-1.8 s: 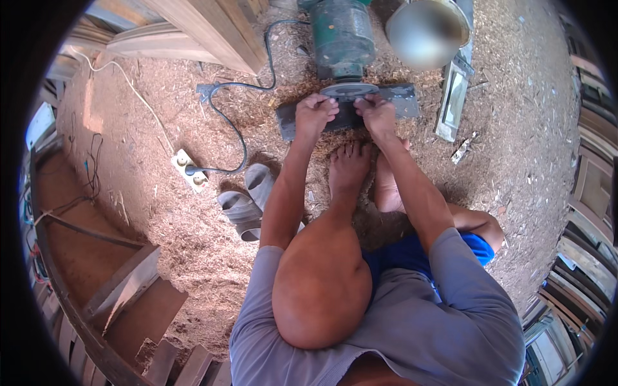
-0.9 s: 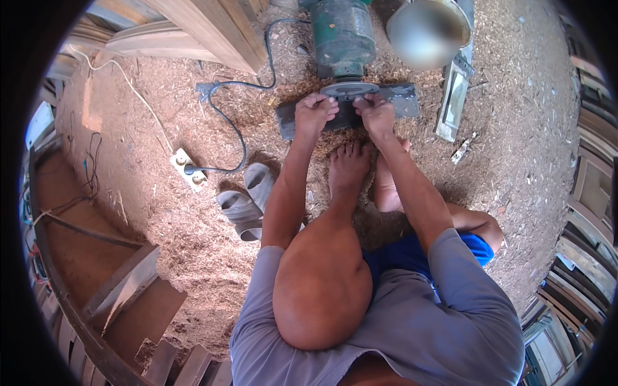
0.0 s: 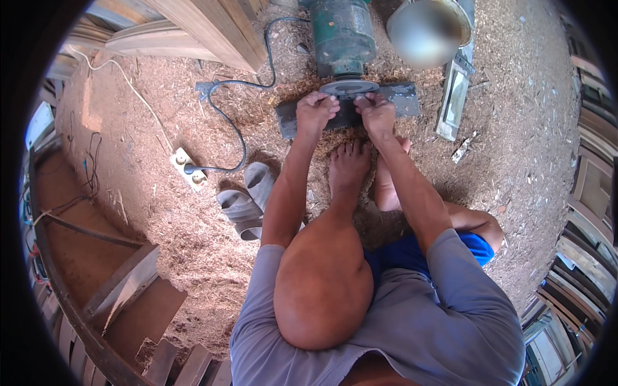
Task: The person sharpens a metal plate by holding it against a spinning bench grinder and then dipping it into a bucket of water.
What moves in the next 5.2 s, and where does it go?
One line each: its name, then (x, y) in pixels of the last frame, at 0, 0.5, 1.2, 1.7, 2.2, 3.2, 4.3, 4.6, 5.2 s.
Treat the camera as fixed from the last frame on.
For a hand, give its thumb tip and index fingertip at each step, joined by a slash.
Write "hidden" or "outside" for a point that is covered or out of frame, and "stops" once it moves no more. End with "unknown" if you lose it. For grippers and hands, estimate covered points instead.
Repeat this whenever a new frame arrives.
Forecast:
slotted metal blade plate: (346, 97) (336, 111) (336, 127) (333, 128) (324, 143) (371, 157) (384, 146) (387, 154) (393, 157)
left hand: (334, 96)/(330, 97) (320, 110)/(320, 109) (328, 122)/(327, 117) (320, 135)/(335, 122) (310, 135)/(327, 129) (354, 142)/(380, 140) (378, 144)/(388, 124) (369, 129)/(380, 120) (380, 138)/(387, 133)
right hand: (359, 98)/(361, 99) (355, 116)/(351, 114) (346, 138)/(344, 137) (347, 137)/(341, 135) (340, 150)/(334, 149) (389, 169)/(383, 168) (392, 161)/(387, 156) (399, 174)/(394, 167) (408, 186)/(408, 176)

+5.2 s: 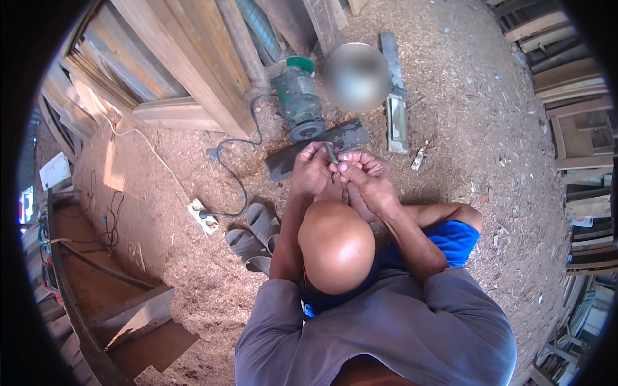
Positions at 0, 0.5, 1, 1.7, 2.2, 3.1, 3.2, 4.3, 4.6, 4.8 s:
slotted metal blade plate: (332, 155) (333, 156) (334, 156) (344, 145) (344, 147) (328, 154) (327, 153) (319, 145) stops
left hand: (325, 150)/(328, 145) (327, 149)/(331, 150) (327, 149)/(331, 150) (326, 153)/(326, 151) (326, 156)/(326, 152) (317, 158)/(316, 159) (316, 157)/(316, 158) (309, 148)/(309, 149) stops
right hand: (342, 165)/(341, 159) (341, 163)/(341, 157) (342, 163)/(341, 157) (363, 145)/(360, 147) (364, 147)/(360, 150) (338, 152)/(339, 151) (336, 151)/(338, 150) (328, 144)/(331, 143) stops

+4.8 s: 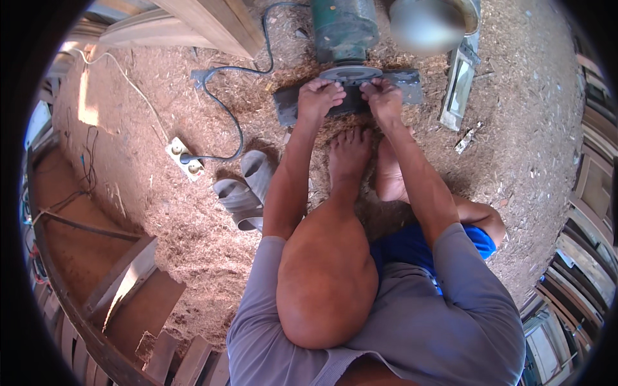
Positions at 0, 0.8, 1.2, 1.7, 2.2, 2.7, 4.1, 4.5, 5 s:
slotted metal blade plate: (352, 83) (351, 83) (349, 83) (351, 83) (347, 83) (348, 84) (337, 118) (329, 131) (326, 133)
left hand: (336, 83)/(335, 84) (336, 83)/(335, 84) (333, 84)/(332, 83) (337, 83)/(336, 83) (331, 84)/(331, 83) (333, 84)/(332, 83) (319, 99)/(327, 95) (304, 116)/(334, 108) (309, 120)/(328, 114)
right hand: (363, 85)/(367, 85) (361, 85)/(367, 85) (359, 86)/(365, 85) (361, 85)/(367, 84) (357, 86)/(364, 85) (358, 85)/(364, 85) (348, 129)/(345, 127) (342, 140)/(336, 138) (340, 144)/(334, 141)

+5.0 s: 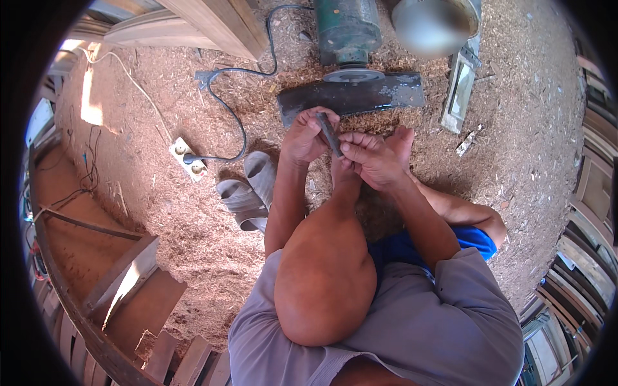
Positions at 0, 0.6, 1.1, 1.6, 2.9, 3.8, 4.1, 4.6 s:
slotted metal blade plate: (330, 134) (339, 127) (356, 104) (352, 91) (352, 86) stops
left hand: (314, 122)/(332, 116) (326, 113)/(330, 105) (338, 108)/(337, 107) (335, 95)/(334, 94) (337, 87)/(335, 85) stops
right hand: (344, 145)/(338, 142) (354, 132)/(347, 127) (374, 106)/(369, 104) (366, 95)/(368, 93) (365, 87)/(367, 87) (359, 87)/(361, 88) (362, 87)/(363, 88) (363, 88)/(367, 88)

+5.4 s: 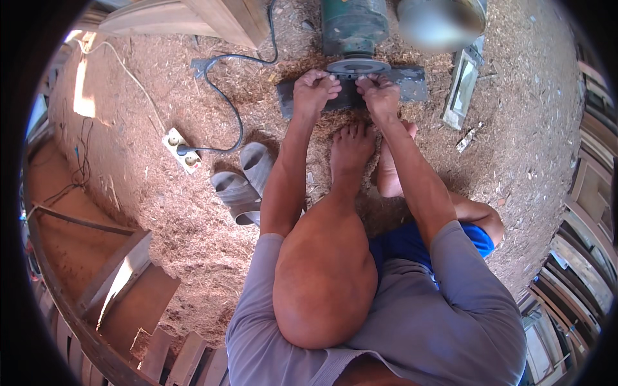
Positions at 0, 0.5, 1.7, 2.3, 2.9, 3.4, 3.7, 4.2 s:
slotted metal blade plate: (348, 77) (344, 77) (348, 76) (351, 76) (340, 99) (421, 127) (498, 156) (573, 243)
left hand: (332, 76)/(331, 77) (328, 77)/(326, 77) (331, 75)/(330, 76) (335, 75)/(332, 76) (327, 94)/(329, 91) (418, 104)/(422, 97) (512, 118)/(516, 118) (580, 223)/(586, 217)
right hand: (360, 78)/(363, 78) (356, 79)/(358, 80) (361, 77)/(362, 76) (364, 78)/(365, 78) (372, 105)/(365, 101) (425, 143)/(424, 135) (497, 178)/(498, 165) (564, 268)/(571, 261)

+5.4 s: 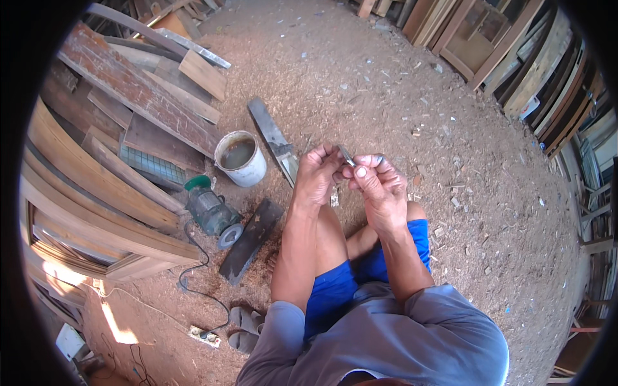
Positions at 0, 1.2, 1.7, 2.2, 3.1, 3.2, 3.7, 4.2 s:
slotted metal blade plate: (348, 158) (353, 157) (354, 151) (370, 152) (364, 154) (363, 153) (355, 156) (349, 146)
left hand: (340, 153)/(341, 153) (343, 152)/(345, 152) (342, 153)/(341, 151) (378, 170)/(371, 162) (369, 169)/(363, 163) (368, 169)/(363, 164) (365, 166)/(358, 167) (333, 151)/(333, 149)
right hand: (361, 168)/(357, 160) (362, 166)/(359, 157) (377, 155)/(371, 152) (369, 155)/(361, 154) (364, 154)/(355, 159) (364, 154)/(354, 159) (361, 152)/(344, 160) (373, 152)/(365, 157)

